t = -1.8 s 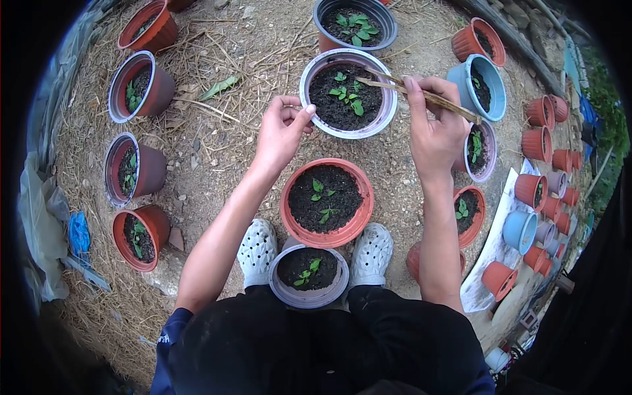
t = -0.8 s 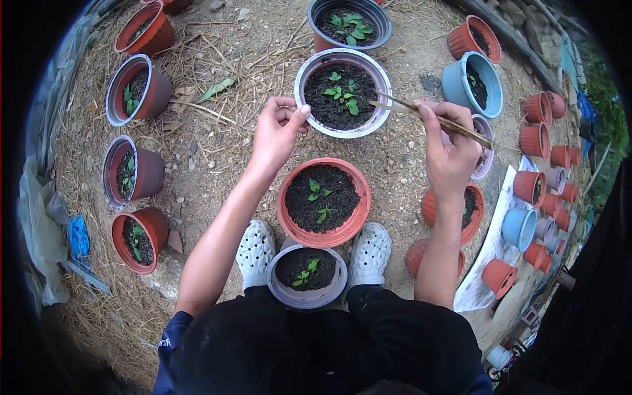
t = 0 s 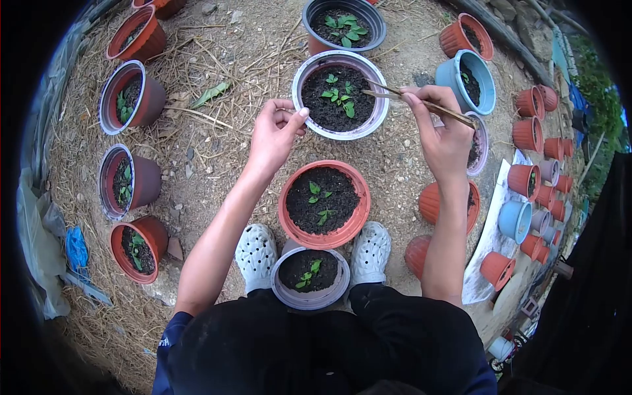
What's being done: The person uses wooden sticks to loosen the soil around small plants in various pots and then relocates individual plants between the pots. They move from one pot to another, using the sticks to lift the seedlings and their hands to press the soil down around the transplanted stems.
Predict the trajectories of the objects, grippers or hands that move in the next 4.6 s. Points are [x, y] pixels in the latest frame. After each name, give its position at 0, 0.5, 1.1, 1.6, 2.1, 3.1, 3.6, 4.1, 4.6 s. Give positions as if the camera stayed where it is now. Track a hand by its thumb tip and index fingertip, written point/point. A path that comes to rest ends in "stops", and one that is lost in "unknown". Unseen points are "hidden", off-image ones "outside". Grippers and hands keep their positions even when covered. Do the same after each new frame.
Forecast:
wooden stick tongs: [423, 104] [435, 122] outside outside outside outside outside outside outside
left hand: [307, 111]/[295, 108] [290, 88]/[288, 91] [293, 11]/[292, 8] [309, 15]/[306, 17] [309, 15]/[303, 18] stops
right hand: [411, 100]/[418, 93] [419, 115]/[424, 110] outside outside outside outside outside outside outside

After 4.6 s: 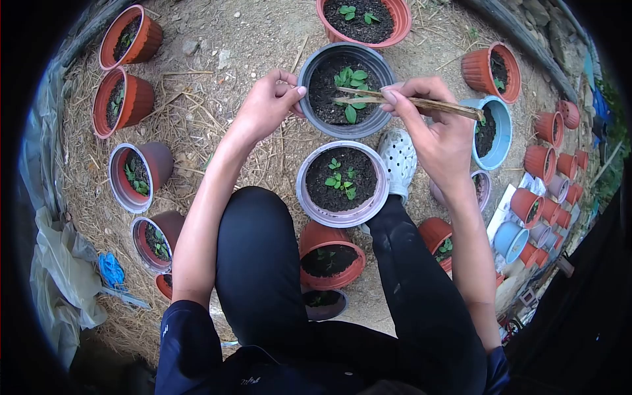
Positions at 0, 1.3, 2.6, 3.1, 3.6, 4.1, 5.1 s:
wooden stick tongs: [412, 103] [414, 115] [443, 100] [441, 93] [451, 97] [455, 23] [440, 17]
left hand: [303, 88]/[297, 86] [304, 87]/[299, 86] [304, 89]/[298, 86] [304, 89]/[298, 86] [303, 89]/[297, 85] [324, 11]/[307, 6] [327, 23]/[315, 10]
right hand: [393, 96]/[394, 93] [393, 109]/[401, 108] [429, 89]/[436, 92] [431, 82]/[434, 83] [441, 84]/[448, 88] [449, 10]/[453, 18] [426, 6]/[433, 11]

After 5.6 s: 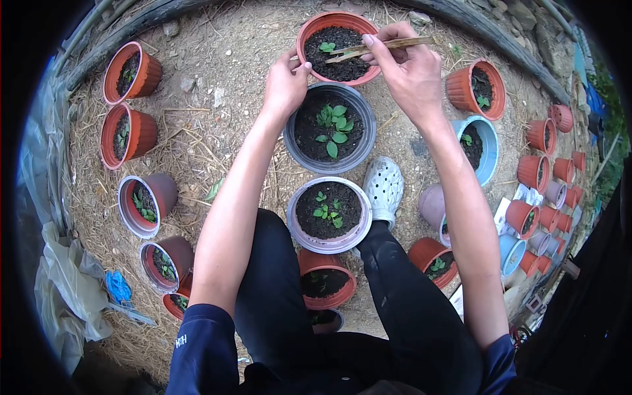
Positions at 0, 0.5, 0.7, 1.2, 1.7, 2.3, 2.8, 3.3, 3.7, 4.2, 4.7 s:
wooden stick tongs: [380, 46] [368, 38] [375, 23] [385, 18] [411, 26] [404, 38] [408, 44] [430, 54] [430, 83] hidden [157, 326]
right hand: [368, 40]/[376, 40] [355, 30]/[362, 31] [361, 16]/[368, 20] [377, 9]/[385, 14] [404, 15]/[412, 20] [391, 30]/[398, 30] [395, 35]/[403, 36] [408, 45]/[419, 49] [423, 69]/[430, 75] unknown

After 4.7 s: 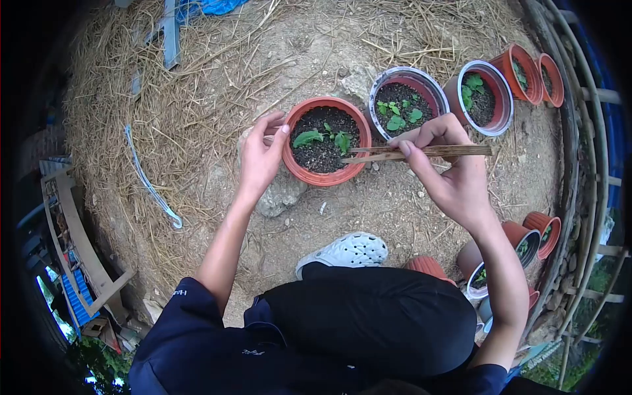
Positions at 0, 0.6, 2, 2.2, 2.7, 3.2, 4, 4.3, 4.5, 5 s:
wooden stick tongs: [420, 152] [359, 184] [379, 149] [389, 148] [482, 159] [478, 168] [487, 173] [479, 151] [474, 167] [461, 169]
left hand: [286, 127]/[281, 114] [308, 143]/[302, 135] [320, 149]/[322, 142] [321, 150]/[324, 141] [346, 125]/[345, 111] [375, 112]/[367, 94] unknown
right hand: [407, 148]/[418, 143] [353, 187]/[364, 186] [372, 153]/[380, 148] [379, 146]/[387, 141] [498, 156]/[506, 161] [477, 155]/[485, 159] [481, 161]/[490, 163] [476, 146]/[482, 147] [478, 157]/[483, 157] [460, 157]/[466, 159]

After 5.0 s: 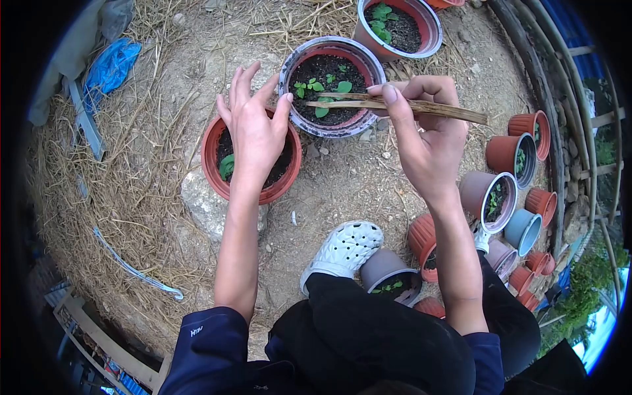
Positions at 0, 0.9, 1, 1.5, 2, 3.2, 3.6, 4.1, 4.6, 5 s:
wooden stick tongs: [399, 105] [466, 34] [472, 38] [472, 32] [465, 20] hidden outside [497, 2] outside outside
terracotta-colored plastic pot with seedlings: [445, 3] [445, 3] [445, 3] [445, 3] [445, 3] [445, 3] outside outside stops
left hand: [286, 97]/[276, 77] [381, 27]/[362, 4] [377, 35]/[362, 11] [378, 37]/[363, 7] [379, 38]/[362, 4] outside outside outside outside outside
right hand: [390, 91]/[400, 90] [466, 22]/[472, 27] [473, 27]/[477, 32] [470, 18]/[474, 24] [467, 6]/[472, 11] unknown

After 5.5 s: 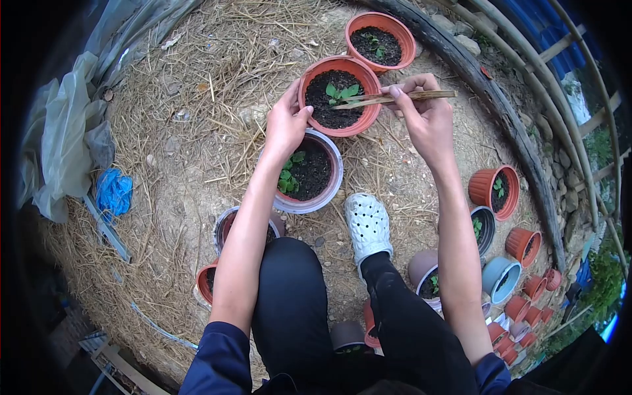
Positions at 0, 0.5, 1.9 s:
wooden stick tongs: [395, 98] [408, 90] [428, 29]
left hand: [310, 108]/[299, 81] [311, 106]/[301, 80] [354, 46]/[343, 35]
right hand: [389, 92]/[394, 93] [409, 82]/[417, 84] [424, 23]/[430, 25]

